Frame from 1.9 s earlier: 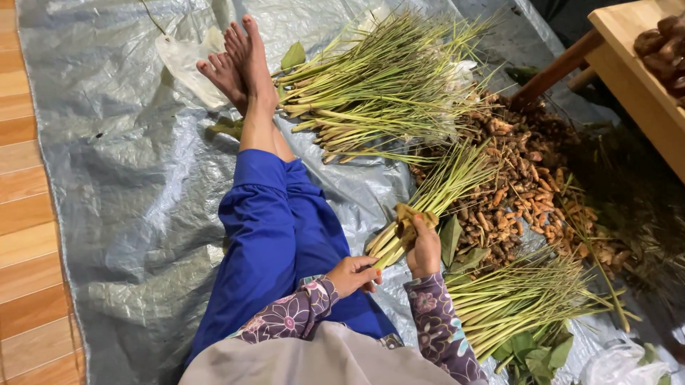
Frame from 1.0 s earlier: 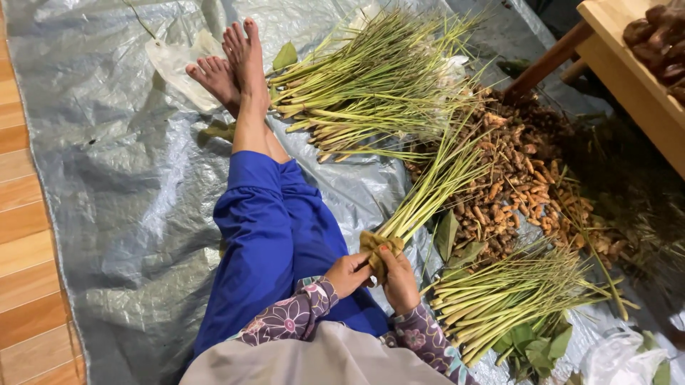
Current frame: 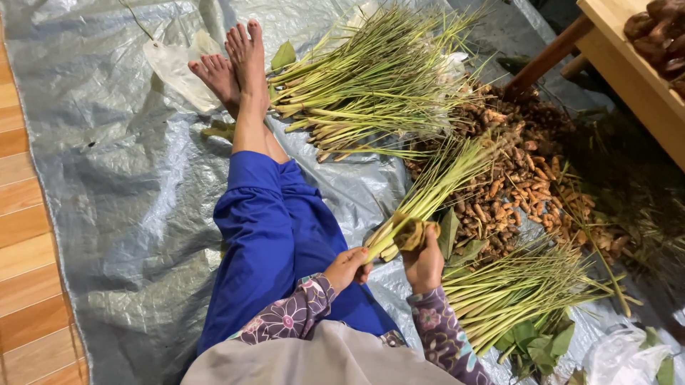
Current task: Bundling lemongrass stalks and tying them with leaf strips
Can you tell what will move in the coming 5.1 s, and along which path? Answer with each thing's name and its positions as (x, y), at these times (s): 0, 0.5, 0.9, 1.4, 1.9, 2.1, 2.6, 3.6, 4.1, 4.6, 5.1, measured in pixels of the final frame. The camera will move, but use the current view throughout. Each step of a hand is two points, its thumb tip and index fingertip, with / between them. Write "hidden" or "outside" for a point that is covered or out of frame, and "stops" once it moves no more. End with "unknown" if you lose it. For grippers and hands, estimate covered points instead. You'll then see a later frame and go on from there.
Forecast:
yellow-brown wiping cloth: (412, 234) (378, 249) (398, 235) (431, 225) (414, 228) (375, 247) (391, 240) (374, 255) (410, 232) (432, 219) (425, 243)
lemongrass stalk: (421, 201) (414, 206) (423, 212) (443, 211) (423, 199) (411, 199) (418, 209) (410, 212) (426, 213) (436, 212) (422, 204)
left hand: (367, 253)/(375, 254) (368, 255)/(375, 261) (373, 261)/(377, 265) (379, 270)/(378, 258) (370, 254)/(374, 256) (370, 255)/(376, 257) (376, 267)/(382, 267) (372, 263)/(377, 264) (378, 274)/(379, 284) (376, 273)/(382, 277) (373, 264)/(379, 262)
right hand: (432, 230)/(418, 225) (374, 249)/(371, 252) (403, 230)/(402, 227) (428, 219)/(428, 216) (426, 219)/(412, 223) (374, 248)/(368, 254) (397, 230)/(393, 230) (379, 250)/(371, 255) (416, 227)/(414, 225) (434, 212)/(431, 213) (425, 224)/(421, 234)

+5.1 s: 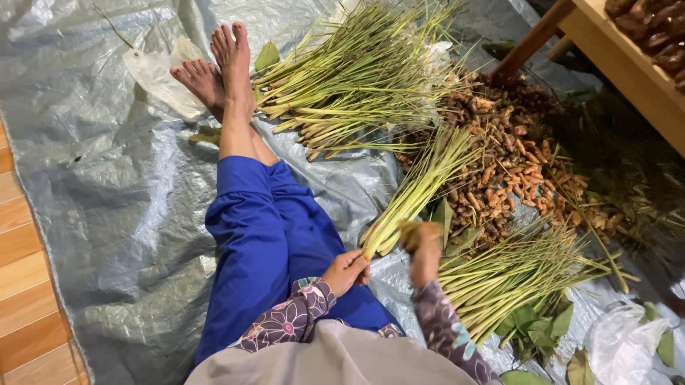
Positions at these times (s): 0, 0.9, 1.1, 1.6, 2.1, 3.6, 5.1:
yellow-brown wiping cloth: (417, 234) (396, 234) (391, 234) (440, 248) (455, 307) (431, 306) (482, 296)
lemongrass stalk: hidden hidden hidden hidden hidden (498, 274) (422, 196)
left hand: (368, 259)/(374, 255) (369, 268)/(370, 245) (365, 266)/(367, 244) (361, 265)/(362, 245) (359, 267)/(361, 247) (408, 299)/(409, 285) (363, 254)/(366, 248)
right hand: (416, 215)/(413, 225) (383, 235)/(394, 241) (377, 231)/(390, 238) (429, 250)/(428, 256) (450, 296)/(455, 309) (440, 289)/(434, 296) (480, 284)/(476, 290)

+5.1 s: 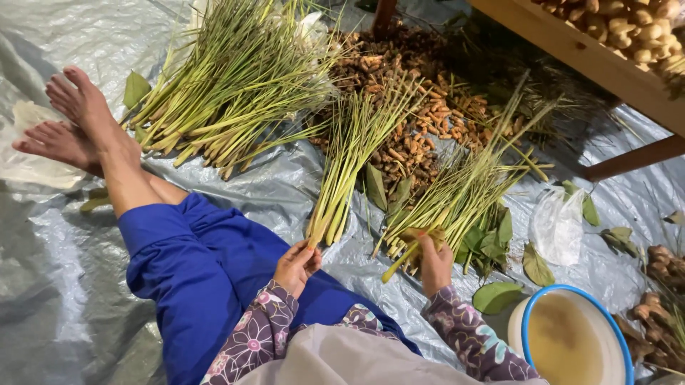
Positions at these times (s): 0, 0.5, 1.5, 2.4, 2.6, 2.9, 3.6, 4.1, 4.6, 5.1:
yellow-brown wiping cloth: (425, 242) (445, 233) (325, 235) (312, 231) (314, 225) (319, 212) (321, 202) (312, 220) (306, 233) (311, 225)
lemongrass stalk: (345, 171) (340, 172) (339, 177) (334, 176) (337, 174) (340, 171) (333, 166) (293, 170) (307, 173) (322, 177)
left hand: (312, 248)/(313, 241) (311, 248)/(310, 240) (317, 248)/(313, 239) (322, 247)/(319, 239) (323, 248)/(320, 239) (324, 249)/(319, 239) (319, 250)/(323, 248) (311, 244)/(309, 239) (320, 252)/(318, 245) (325, 258)/(323, 252)
right hand: (419, 232)/(418, 238) (429, 232)/(435, 240) (329, 222)/(327, 223) (314, 227)/(314, 224) (318, 217)/(316, 216) (324, 198)/(321, 195) (328, 186)/(322, 185) (326, 206)/(313, 213) (310, 229)/(301, 226) (318, 209)/(312, 211)

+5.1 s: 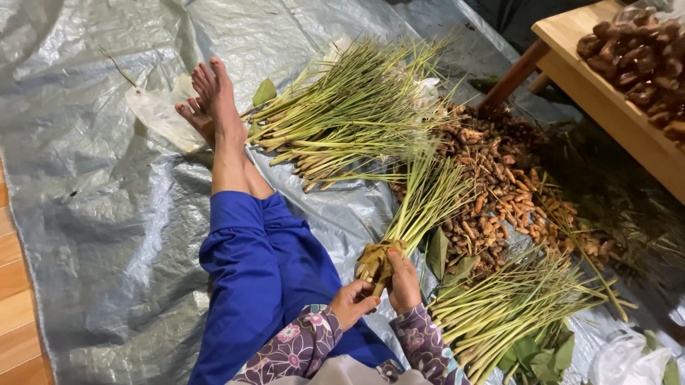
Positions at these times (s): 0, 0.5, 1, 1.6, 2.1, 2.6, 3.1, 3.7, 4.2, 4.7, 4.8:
yellow-brown wiping cloth: (378, 262) (383, 256) (401, 263) (373, 273) (381, 265) (387, 259) (411, 238) (414, 238) (383, 274) (381, 267) (384, 266)
lemongrass stalk: (404, 222) (405, 223) (402, 225) (399, 211) (405, 219) (413, 227) (421, 232) (423, 221) (417, 213) stops
right hand: (391, 250)/(383, 250) (396, 244)/(385, 246) (410, 259)/(394, 269) (378, 272)/(367, 264) (388, 259)/(378, 262) (395, 254)/(386, 251) (419, 233)/(411, 231) (434, 238)/(415, 234) (384, 280)/(378, 273) (384, 268)/(383, 254) (387, 266)/(390, 251)

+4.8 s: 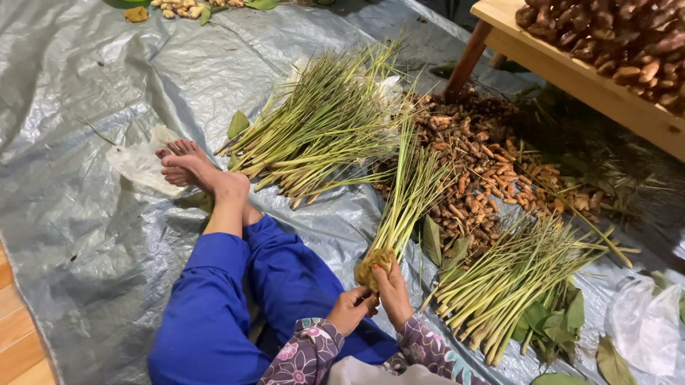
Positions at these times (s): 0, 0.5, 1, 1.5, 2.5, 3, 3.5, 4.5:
yellow-brown wiping cloth: (375, 267) (385, 247) (398, 235) (405, 223) (380, 262) (405, 235) (407, 231) (374, 270)
lemongrass stalk: (393, 209) (401, 223) (407, 229) (408, 234) (403, 218) (416, 225) (415, 230) (401, 223)
left hand: (377, 298)/(378, 300) (382, 305)/(389, 296) (383, 309)/(388, 298) (380, 308)/(385, 300) (381, 304)/(383, 290) (385, 313)/(386, 301) (375, 305)/(381, 300) (378, 300)/(382, 293)
right hand: (377, 267)/(378, 251) (394, 245)/(386, 240) (404, 228)/(399, 230) (424, 212)/(404, 215) (386, 256)/(379, 258) (410, 228)/(405, 231) (418, 224)/(406, 221) (381, 261)/(374, 263)

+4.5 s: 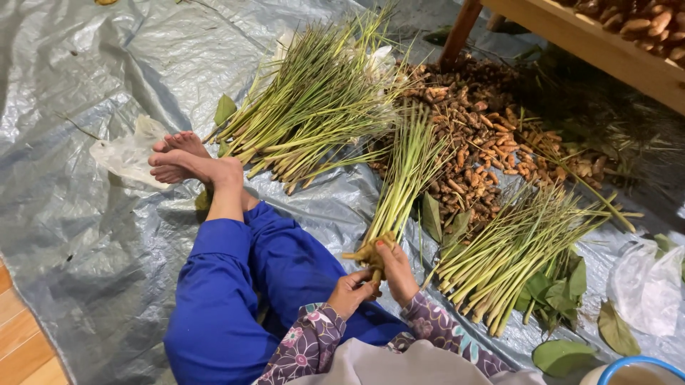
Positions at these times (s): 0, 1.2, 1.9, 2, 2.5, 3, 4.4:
yellow-brown wiping cloth: (371, 253) (370, 262) (377, 238) (380, 234) (394, 216) (373, 241) (396, 218)
lemongrass stalk: (397, 203) (380, 200) (397, 207) (399, 207) (407, 211) (382, 246) (384, 251)
left hand: (377, 282)/(381, 275) (370, 276)/(371, 270) (378, 288)/(380, 274) (378, 288)/(381, 275) (377, 297)/(376, 289) (369, 277)/(378, 269) (369, 277)/(379, 270)
right hand: (379, 243)/(371, 245) (369, 267)/(365, 262) (386, 234)/(374, 237) (390, 227)/(379, 230) (403, 206)/(396, 208) (386, 228)/(376, 231) (404, 211)/(398, 211)

